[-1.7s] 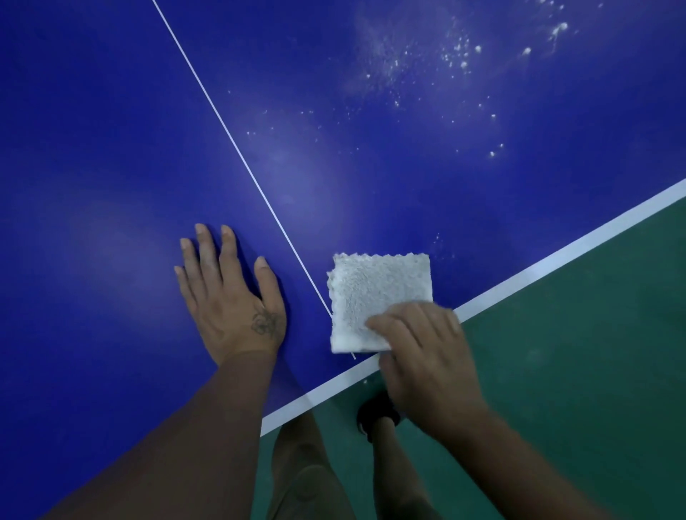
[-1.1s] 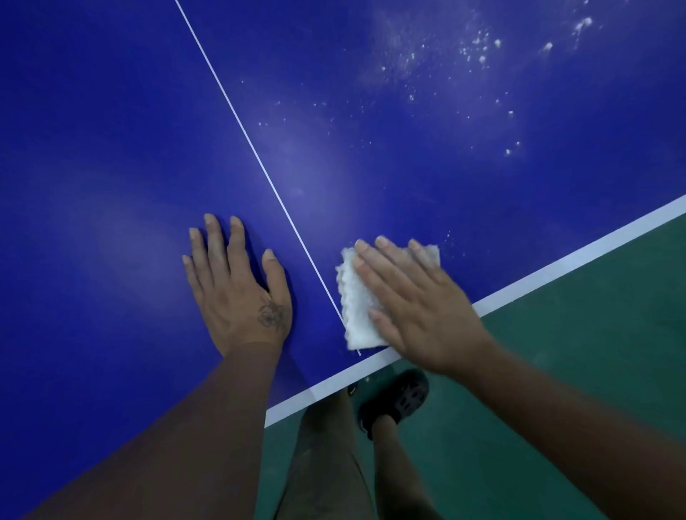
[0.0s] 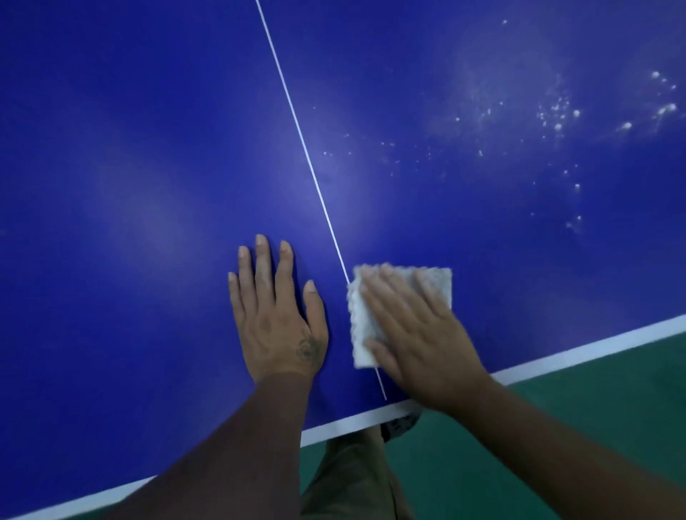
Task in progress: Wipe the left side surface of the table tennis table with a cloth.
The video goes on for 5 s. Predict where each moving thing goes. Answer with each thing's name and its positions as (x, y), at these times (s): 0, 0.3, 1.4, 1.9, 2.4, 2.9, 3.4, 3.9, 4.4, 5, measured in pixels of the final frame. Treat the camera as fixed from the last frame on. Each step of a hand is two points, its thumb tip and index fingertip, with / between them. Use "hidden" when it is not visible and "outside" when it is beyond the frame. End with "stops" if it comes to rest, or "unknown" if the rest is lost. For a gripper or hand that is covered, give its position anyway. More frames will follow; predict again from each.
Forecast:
folded light gray cloth: (401, 315) (383, 137) (417, 160) (432, 246) (456, 269) (469, 290) (522, 343) (616, 310) (594, 252) (524, 185)
left hand: (300, 281)/(272, 244) (300, 284)/(273, 245) (348, 307)/(310, 284) (359, 318)/(315, 294) (363, 321)/(315, 297) (363, 315)/(312, 298) (373, 317)/(328, 296) (474, 232)/(423, 208) (467, 230)/(422, 207) (459, 236)/(424, 208)
right hand: (371, 327)/(371, 276) (353, 142)/(365, 91) (392, 178)/(376, 129) (415, 278)/(387, 231) (434, 299)/(408, 252) (447, 313)/(426, 264) (495, 360)/(477, 312) (581, 334)/(562, 284) (571, 278)/(549, 229) (506, 211)/(479, 167)

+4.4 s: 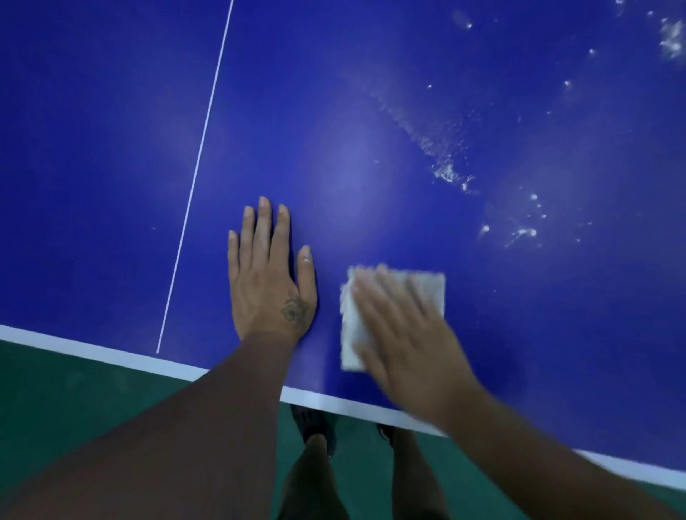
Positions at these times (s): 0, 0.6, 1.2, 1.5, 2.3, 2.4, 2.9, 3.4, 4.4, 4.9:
folded light gray cloth: (392, 319) (365, 230) (399, 284) (371, 209) (157, 243) (177, 208) (285, 342) (418, 334) (641, 353) (622, 415)
left hand: (298, 244)/(272, 205) (287, 245)/(272, 205) (290, 246)/(271, 207) (286, 247)/(270, 209) (97, 296)/(73, 266) (97, 296)/(73, 267) (107, 281)/(72, 263) (311, 267)/(297, 232) (380, 269)/(352, 226) (376, 270)/(347, 231)
right hand: (364, 333)/(365, 280) (338, 245)/(334, 195) (366, 293)/(374, 243) (338, 208)/(363, 163) (132, 253)/(125, 213) (152, 216)/(151, 174) (261, 353)/(261, 303) (390, 329)/(413, 283) (611, 335)/(659, 305) (587, 400)/(621, 359)

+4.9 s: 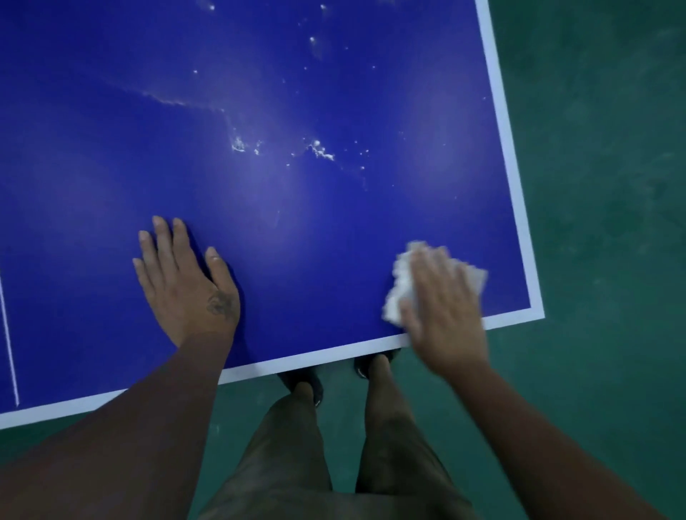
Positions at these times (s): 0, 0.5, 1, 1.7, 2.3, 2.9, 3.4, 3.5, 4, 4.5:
folded light gray cloth: (434, 293) (422, 261) (393, 272) (343, 166) (283, 140) (241, 186) (302, 163) (323, 123) (396, 113) (498, 170)
left hand: (202, 250)/(163, 225) (252, 247)/(201, 240) (249, 252)/(203, 241) (242, 259)/(201, 241) (231, 269)/(192, 251) (234, 269)/(193, 252) (234, 271)/(193, 253) (234, 270)/(194, 253) (239, 266)/(197, 250) (267, 241)/(233, 213)
right hand: (410, 292)/(423, 251) (398, 271)/(393, 228) (372, 290)/(357, 247) (326, 179)/(315, 136) (266, 157)/(244, 118) (231, 206)/(195, 180) (285, 183)/(265, 146) (296, 136)/(287, 93) (372, 114)/(381, 69) (473, 161)/(500, 129)

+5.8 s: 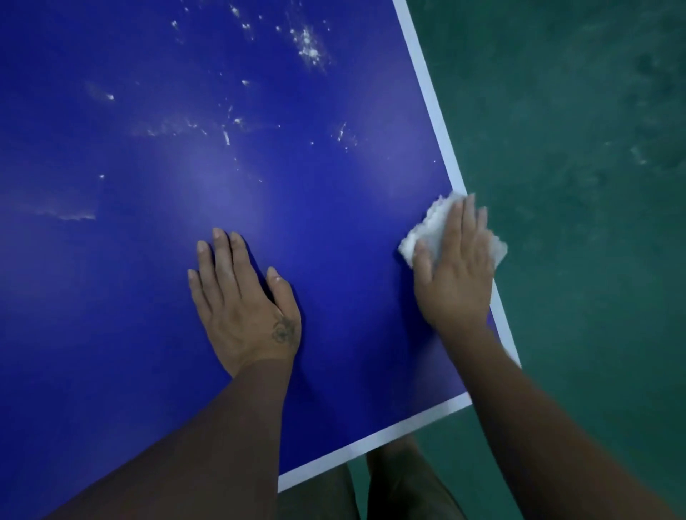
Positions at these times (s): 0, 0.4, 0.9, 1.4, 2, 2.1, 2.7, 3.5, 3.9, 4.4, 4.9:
folded light gray cloth: (453, 246) (440, 225) (404, 211) (419, 182) (363, 108) (360, 80) (284, 108) (332, 120) (228, 121) (182, 108) (113, 175)
left hand: (261, 270)/(220, 238) (261, 270)/(219, 239) (263, 270)/(220, 240) (319, 245)/(264, 257) (323, 241)/(272, 247) (322, 242)/(272, 246) (319, 253)/(278, 252) (299, 276)/(258, 295) (300, 278)/(260, 294) (141, 330)/(117, 377) (149, 332)/(120, 372)
right hand: (429, 242)/(467, 203) (414, 224)/(444, 182) (381, 215)/(391, 168) (399, 193)/(392, 145) (355, 128)/(323, 86) (346, 99)/(317, 55) (287, 119)/(239, 94) (341, 134)/(295, 110) (240, 134)/(189, 116) (186, 131)/(136, 95) (120, 195)/(59, 166)

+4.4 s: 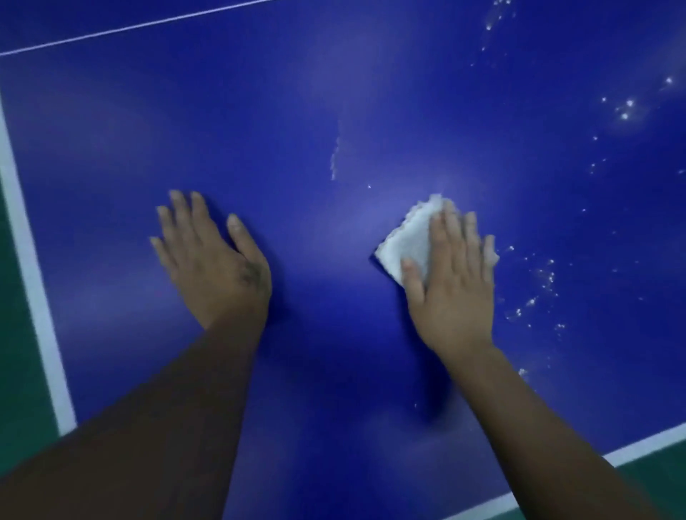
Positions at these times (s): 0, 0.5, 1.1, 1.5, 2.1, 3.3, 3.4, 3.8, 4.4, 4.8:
folded light gray cloth: (435, 255) (372, 196) (388, 130) (292, 150) (423, 61) (294, 133) (359, 84) (458, 165) (370, 277) (389, 316)
right hand: (414, 259)/(444, 217) (354, 201)/(378, 156) (367, 135)/(391, 94) (271, 164)/(280, 117) (399, 68)/(422, 24) (273, 138)/(260, 95) (338, 81)/(348, 38) (436, 159)/(457, 123) (347, 279)/(349, 233) (367, 319)/(365, 276)

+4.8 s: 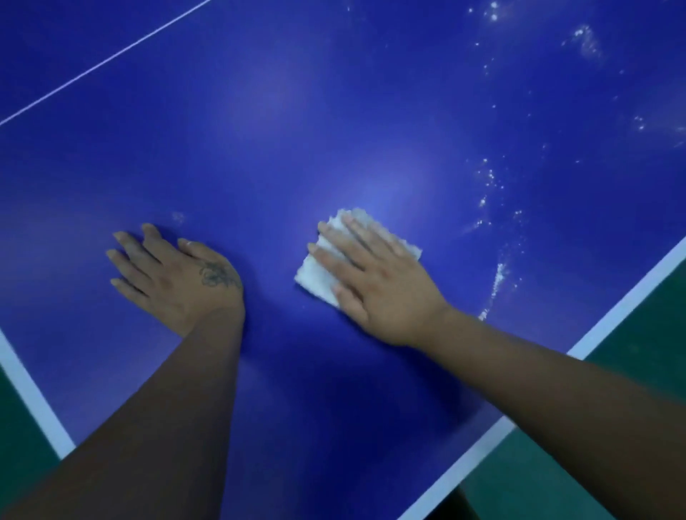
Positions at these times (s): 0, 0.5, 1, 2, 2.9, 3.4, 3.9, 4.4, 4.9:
folded light gray cloth: (357, 265) (393, 349) (450, 333) (514, 233) (478, 143) (458, 90) (379, 124) (357, 82) (306, 69)
left hand: (176, 245)/(135, 231) (263, 298)/(231, 261) (288, 332)/(263, 293) (381, 239)/(338, 221) (372, 245)/(338, 222) (372, 249)/(333, 227) (373, 254)/(332, 229) (373, 252)/(332, 224) (329, 137)/(287, 133)
right hand: (338, 276)/(321, 237) (372, 362)/(354, 318) (428, 347)/(409, 303) (496, 245)/(486, 196) (456, 152)/(456, 109) (431, 87)/(432, 50) (360, 137)/(344, 101) (338, 87)/(323, 56) (291, 74)/(261, 48)

